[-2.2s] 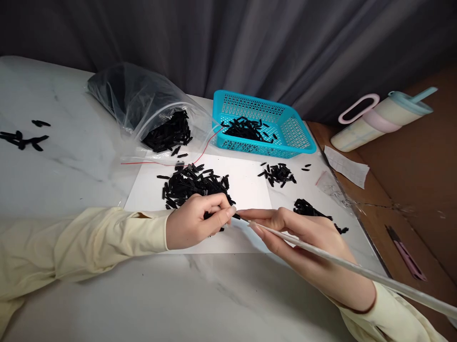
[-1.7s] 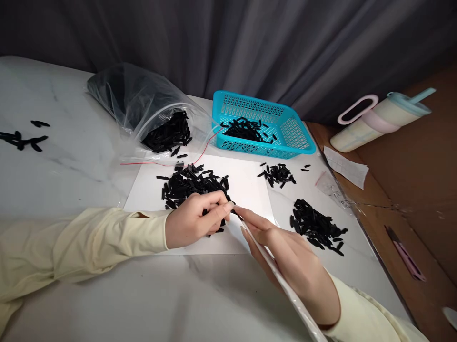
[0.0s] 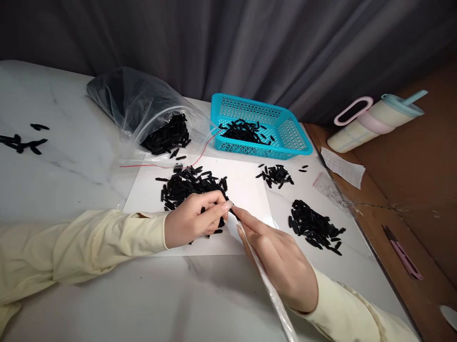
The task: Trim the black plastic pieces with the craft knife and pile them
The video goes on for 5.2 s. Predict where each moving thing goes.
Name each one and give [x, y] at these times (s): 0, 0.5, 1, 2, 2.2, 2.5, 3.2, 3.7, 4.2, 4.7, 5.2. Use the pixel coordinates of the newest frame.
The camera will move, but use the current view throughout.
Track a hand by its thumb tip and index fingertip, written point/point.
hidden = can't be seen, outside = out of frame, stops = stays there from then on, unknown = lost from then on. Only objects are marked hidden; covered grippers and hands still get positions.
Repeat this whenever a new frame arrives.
white-handled craft knife: [267, 282] [314, 269] [290, 275] [296, 266] [331, 227] [328, 223] [299, 208] [307, 209] [307, 211] [278, 209] [274, 208]
right hand: [247, 236]/[240, 244] [253, 230]/[249, 235] [250, 234]/[243, 232] [254, 222]/[246, 225] [261, 217]/[277, 234] [258, 216]/[274, 234] [254, 210]/[263, 224] [254, 210]/[269, 227] [253, 210]/[265, 224] [249, 211]/[255, 220] [253, 212]/[263, 222]

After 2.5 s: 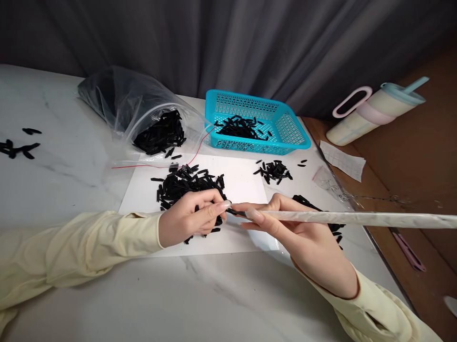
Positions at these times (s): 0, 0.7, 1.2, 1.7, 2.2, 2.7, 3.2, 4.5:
white-handled craft knife: [325, 218] [295, 203] [303, 204] [304, 206] [274, 205] [271, 204] [288, 191] [252, 205]
left hand: [228, 203]/[222, 219] [228, 203]/[223, 218] [228, 205]/[219, 222] [228, 204]/[219, 220] [230, 205]/[218, 221] [230, 207]/[217, 223] [243, 105]/[233, 123] [244, 221]/[242, 214]
right hand: [253, 213]/[270, 231] [249, 207]/[259, 221] [250, 207]/[265, 224] [249, 207]/[261, 221] [245, 208]/[251, 217] [249, 209]/[260, 218] [257, 190]/[257, 197] [220, 239]/[220, 240]

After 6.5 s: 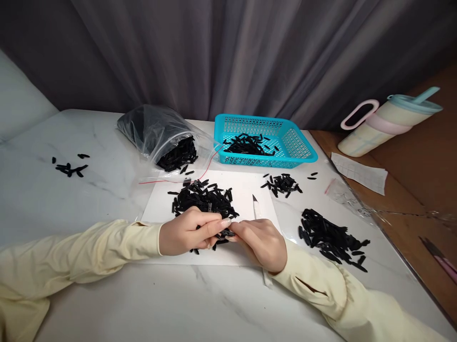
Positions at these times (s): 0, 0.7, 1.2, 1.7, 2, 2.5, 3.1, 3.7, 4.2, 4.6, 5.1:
small black plastic piece: [226, 233] [227, 233] [228, 229] [324, 227] hidden hidden hidden hidden hidden hidden hidden
handful of black plastic pieces: hidden hidden hidden [221, 220] [214, 225] [217, 213] [203, 232] stops
left hand: [227, 224]/[206, 241] [226, 223]/[206, 243] [229, 219]/[210, 238] [230, 210]/[216, 227] [230, 210]/[220, 225] [233, 217]/[231, 217] [230, 218]/[211, 241] [228, 223]/[210, 242] [228, 225]/[209, 242] [228, 225]/[210, 241] [228, 221]/[209, 240]
right hand: [234, 236]/[228, 232] [230, 237]/[229, 234] [241, 229]/[249, 240] [327, 223]/[352, 227] [240, 232]/[255, 226] [223, 231]/[230, 233] [233, 238]/[236, 244] [231, 236]/[231, 237] stops

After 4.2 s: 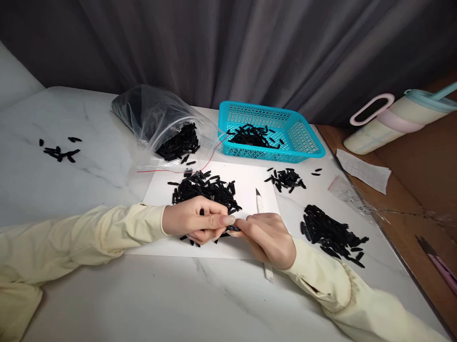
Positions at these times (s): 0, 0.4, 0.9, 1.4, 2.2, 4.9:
left hand: [234, 219]/[213, 236] [234, 220]/[213, 235] [234, 216]/[213, 235] [234, 214]/[210, 236] [235, 214]/[207, 236] [225, 183]/[239, 226]
right hand: [237, 229]/[234, 230] [237, 229]/[234, 230] [237, 230]/[234, 231] [237, 231]/[236, 234] [236, 233]/[239, 241] unknown

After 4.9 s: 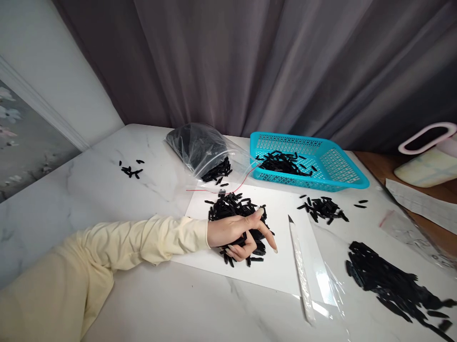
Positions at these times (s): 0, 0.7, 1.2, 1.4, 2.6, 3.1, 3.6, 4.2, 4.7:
handful of black plastic pieces: [241, 239] [242, 239] [240, 241] [248, 243] [237, 250] stops
left hand: [262, 208]/[274, 252] [262, 208]/[273, 253] [254, 203]/[278, 238] [263, 211]/[280, 235] [266, 249]/[252, 267] [265, 253]/[254, 271] [265, 255]/[259, 268] [266, 255]/[262, 265] [266, 258]/[263, 263]

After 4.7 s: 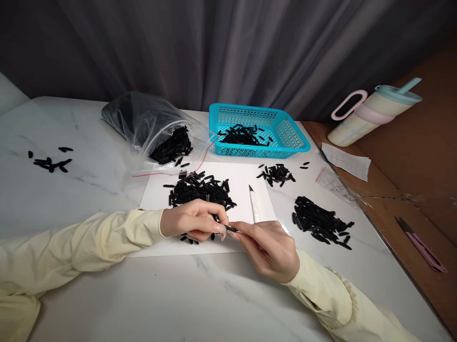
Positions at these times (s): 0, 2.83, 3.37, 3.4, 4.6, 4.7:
handful of black plastic pieces: [198, 226] [244, 204] hidden hidden hidden hidden
left hand: [224, 228]/[222, 233] [223, 185]/[232, 189] unknown
right hand: [238, 233]/[231, 228] [239, 172]/[231, 191] [175, 200]/[181, 196] [177, 200]/[181, 195] unknown

